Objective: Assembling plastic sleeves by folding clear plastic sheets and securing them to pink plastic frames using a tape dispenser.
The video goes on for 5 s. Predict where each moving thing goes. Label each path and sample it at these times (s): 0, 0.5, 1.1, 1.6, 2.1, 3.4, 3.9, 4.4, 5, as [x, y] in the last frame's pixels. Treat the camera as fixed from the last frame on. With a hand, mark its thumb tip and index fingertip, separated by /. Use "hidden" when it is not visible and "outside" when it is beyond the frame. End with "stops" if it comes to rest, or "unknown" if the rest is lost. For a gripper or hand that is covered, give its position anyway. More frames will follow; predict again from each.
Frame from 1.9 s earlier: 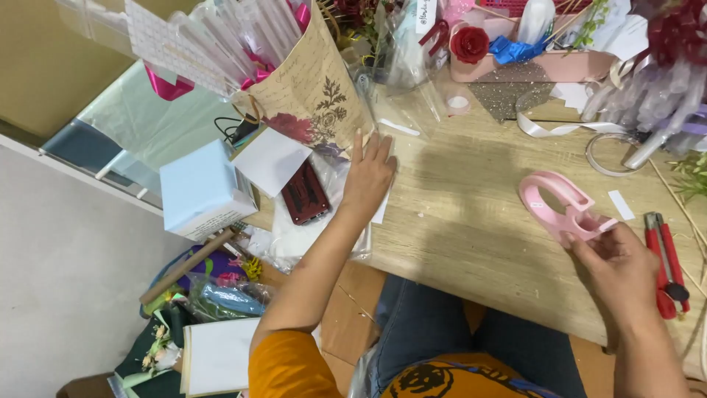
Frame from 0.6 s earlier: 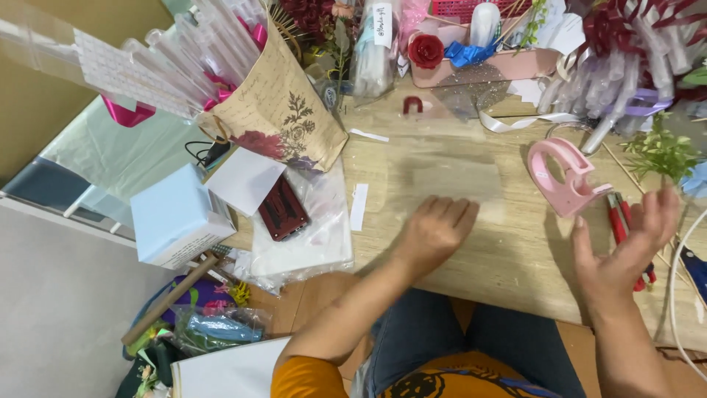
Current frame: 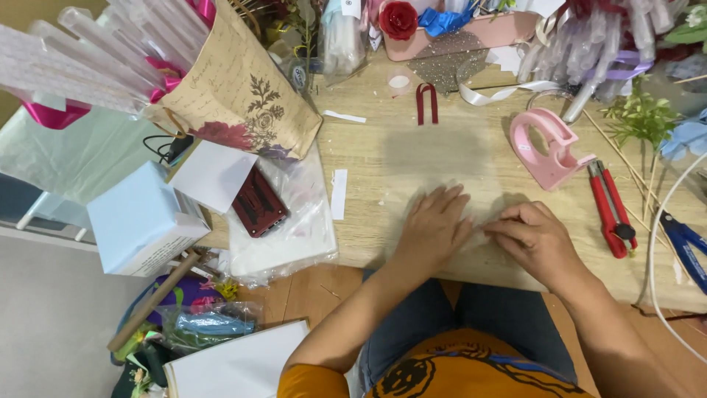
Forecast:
clear plastic bag with red ribbon handle: [437, 190] [439, 194] [441, 196] [441, 198] [435, 197] [435, 180] [434, 177] [442, 174] [443, 175]
left hand: [470, 221]/[465, 198] [455, 246]/[436, 194] [464, 246]/[434, 199] [462, 250]/[433, 198] [394, 212]/[360, 178] [409, 247]/[414, 239] [404, 245]/[410, 244] [409, 239]/[406, 239] [401, 241]/[406, 242]
right hand: [493, 236]/[485, 226] [439, 245]/[439, 199] [450, 229]/[465, 184] [501, 262]/[522, 204] [474, 279]/[464, 229] [496, 241]/[493, 235] [498, 244]/[492, 235] [501, 239]/[496, 232] [503, 246]/[500, 238]

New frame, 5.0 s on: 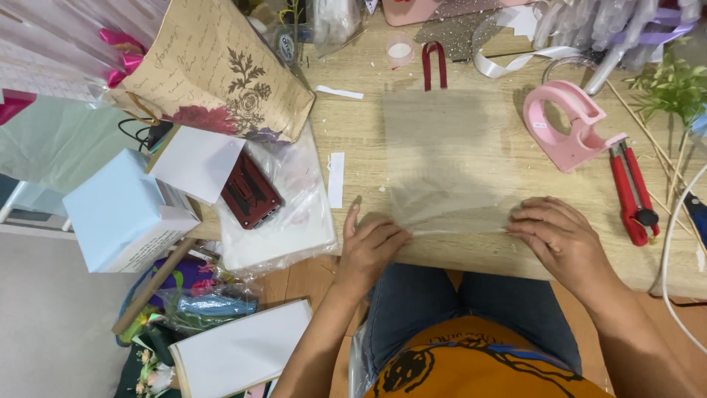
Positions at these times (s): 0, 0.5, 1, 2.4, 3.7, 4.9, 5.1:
left hand: [403, 233]/[409, 235] [412, 236]/[410, 234] [415, 238]/[408, 232] [449, 243]/[447, 242] [425, 248]/[426, 249] [415, 246]/[427, 254] [405, 251]/[424, 250]
right hand: [514, 237]/[510, 229] [520, 238]/[516, 231] [521, 238]/[519, 231] [485, 248]/[489, 240] [506, 248]/[499, 239] [495, 243]/[496, 237] [502, 250]/[495, 235]

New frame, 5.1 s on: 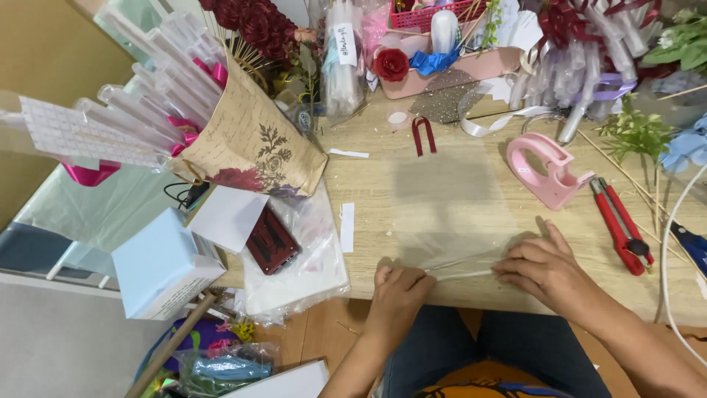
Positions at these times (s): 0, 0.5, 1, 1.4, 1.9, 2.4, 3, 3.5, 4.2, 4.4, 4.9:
left hand: [413, 288]/[429, 284] [409, 283]/[429, 278] [408, 283]/[429, 277] [420, 277]/[430, 276] [419, 274]/[424, 282] [427, 277]/[427, 278] [441, 273]/[447, 273] [441, 269]/[446, 269] [437, 273]/[447, 275] [446, 273]/[449, 272] [438, 270]/[449, 268]
right hand: [503, 282]/[495, 268] [504, 279]/[496, 268] [506, 272]/[502, 268] [506, 276]/[498, 267] [506, 276]/[502, 272] [504, 274]/[498, 269] [499, 269]/[500, 268] [492, 276]/[493, 261] [487, 277]/[487, 268] [486, 275]/[485, 271] [481, 267]/[480, 266]

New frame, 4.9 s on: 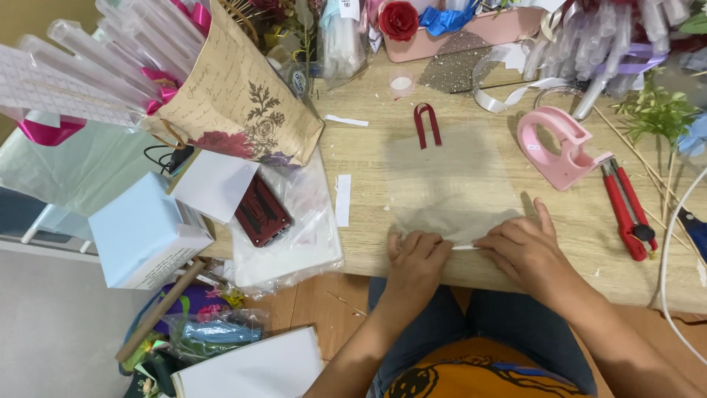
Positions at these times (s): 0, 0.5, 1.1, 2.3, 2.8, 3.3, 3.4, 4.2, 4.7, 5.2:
left hand: [437, 251]/[449, 249] [438, 246]/[451, 248] [440, 239]/[449, 248] [447, 255]/[451, 258] [448, 249]/[442, 258] [448, 243]/[450, 239] [456, 251]/[454, 243] [447, 250]/[447, 251] [444, 243]/[447, 241] [444, 235]/[447, 230]
right hand: [482, 248]/[481, 248] [487, 244]/[482, 229] [527, 256]/[551, 204] [491, 258]/[486, 250] [487, 253]/[489, 252] [479, 249]/[480, 245] [479, 245]/[480, 237] [476, 259]/[477, 242] [480, 250]/[476, 232] [475, 237]/[474, 224]

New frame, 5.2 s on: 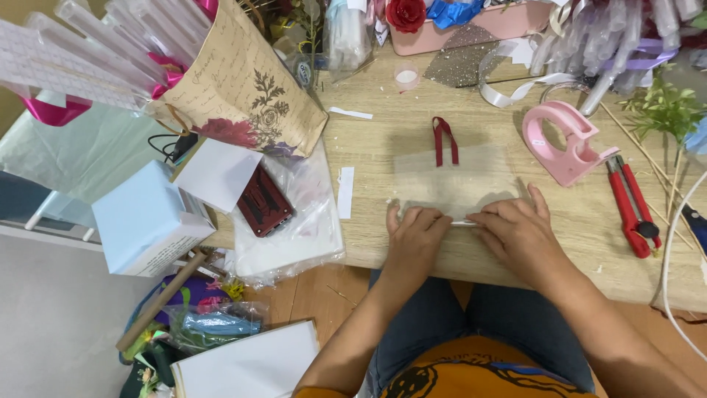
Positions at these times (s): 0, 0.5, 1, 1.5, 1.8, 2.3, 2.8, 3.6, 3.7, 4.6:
clear plastic bag with red ribbon handle: [454, 187] [456, 180] [454, 181] [468, 229] [467, 227] [469, 222] [469, 222] [467, 213] [468, 213] [472, 207]
left hand: [446, 228]/[448, 223] [452, 220]/[455, 214] [447, 210]/[454, 205] [459, 254]/[465, 250] [454, 241]/[462, 240] [455, 238]/[462, 234] [454, 228]/[461, 224] [454, 219]/[456, 210] [450, 216]/[457, 212] [444, 205]/[469, 195]
right hand: [477, 231]/[476, 218] [477, 215]/[473, 209] [475, 213]/[473, 205] [488, 258]/[486, 247] [484, 260]/[481, 245] [486, 251]/[480, 235] [483, 239]/[482, 222] [482, 225]/[481, 212] [481, 223]/[481, 210] [489, 216]/[486, 200]

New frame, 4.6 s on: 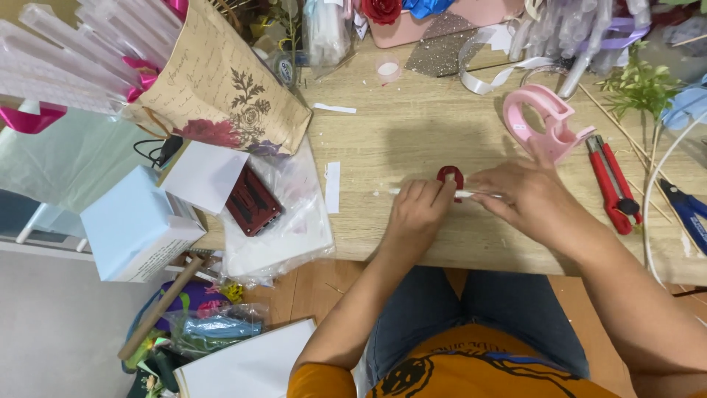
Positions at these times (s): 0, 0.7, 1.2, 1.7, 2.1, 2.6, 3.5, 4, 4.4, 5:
clear plastic bag with red ribbon handle: [457, 193] [454, 184] [463, 189] [458, 195] [461, 193] [456, 190] [454, 186] [448, 125] [431, 109] [424, 84]
left hand: [431, 193]/[454, 182] [461, 191]/[466, 187] [466, 195]/[473, 190] [463, 199]/[469, 194] [466, 202]/[469, 197] [461, 202]/[463, 197] [460, 190]/[467, 196] [462, 133]/[446, 135] [423, 109]/[417, 111] [418, 110]/[356, 91]
right hand: [474, 201]/[470, 185] [472, 168]/[475, 163] [474, 160]/[470, 113] [456, 183]/[450, 139] [452, 198]/[453, 149] [464, 203]/[474, 141] [473, 141]/[473, 141] [505, 73]/[501, 63] [529, 76]/[485, 95] [485, 107]/[471, 88]

